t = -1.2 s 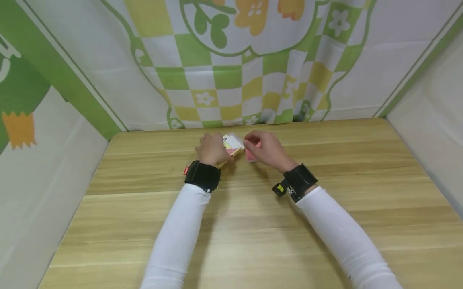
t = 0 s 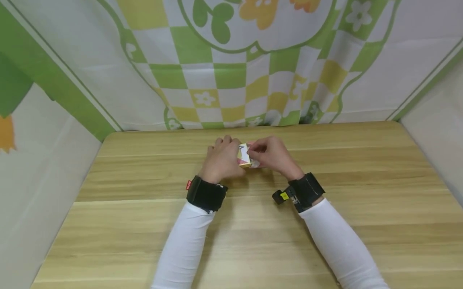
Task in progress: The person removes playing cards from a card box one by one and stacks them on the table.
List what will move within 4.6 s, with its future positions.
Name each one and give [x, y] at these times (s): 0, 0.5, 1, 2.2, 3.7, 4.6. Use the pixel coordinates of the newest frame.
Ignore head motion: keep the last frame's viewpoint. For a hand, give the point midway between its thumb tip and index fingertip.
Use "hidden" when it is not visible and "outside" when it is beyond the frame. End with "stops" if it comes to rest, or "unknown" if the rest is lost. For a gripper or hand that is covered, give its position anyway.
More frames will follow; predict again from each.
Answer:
white and yellow card box: [243, 155] [245, 154] [245, 157] [243, 150] [235, 150] [229, 149]
left hand: [234, 160] [240, 158] [236, 163] [237, 152] [229, 153] [219, 152]
right hand: [242, 153] [245, 153] [246, 156] [255, 146] [250, 155] [252, 142]

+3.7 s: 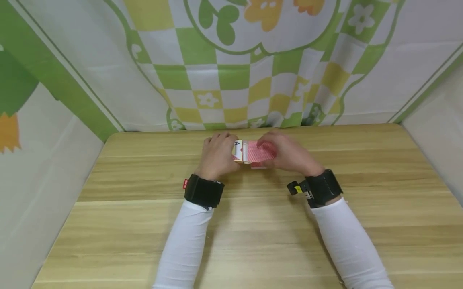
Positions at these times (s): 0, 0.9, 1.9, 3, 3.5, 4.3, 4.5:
red-backed playing card: [260, 151] [263, 148] [252, 150] stops
left hand: [232, 154] [222, 152] stops
right hand: [253, 156] [255, 142] [248, 149] stops

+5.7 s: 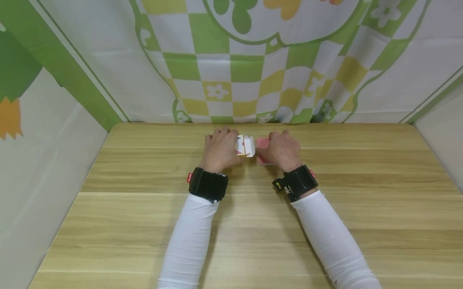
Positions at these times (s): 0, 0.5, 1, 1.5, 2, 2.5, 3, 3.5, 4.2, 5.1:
red-backed playing card: [263, 149] [266, 151] [273, 156] stops
red-backed playing card: hidden hidden hidden hidden hidden [258, 144] [259, 146] [260, 145] [276, 139] [295, 138]
right hand: [256, 146] [260, 139] [274, 135] [246, 145] [247, 146] [258, 144] [246, 146] [247, 148] [269, 141] [286, 133]

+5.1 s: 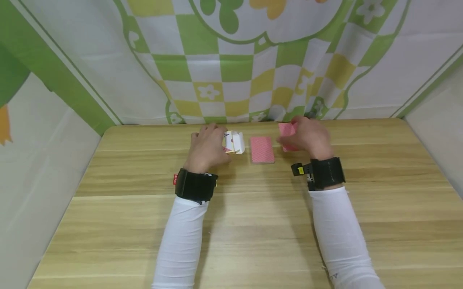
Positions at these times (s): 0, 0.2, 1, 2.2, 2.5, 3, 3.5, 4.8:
red-backed playing card: [287, 136] [281, 137] [264, 143] [255, 146] stops
right hand: [278, 131] [272, 134] [258, 139] [251, 148] stops

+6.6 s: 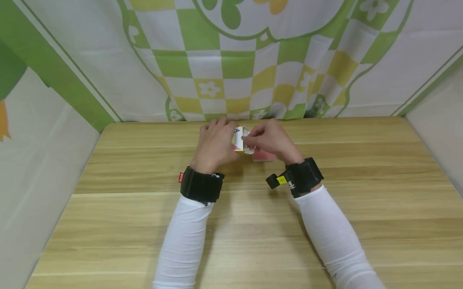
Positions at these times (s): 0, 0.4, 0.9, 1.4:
right hand: [238, 142] [242, 142] [255, 138] [245, 144]

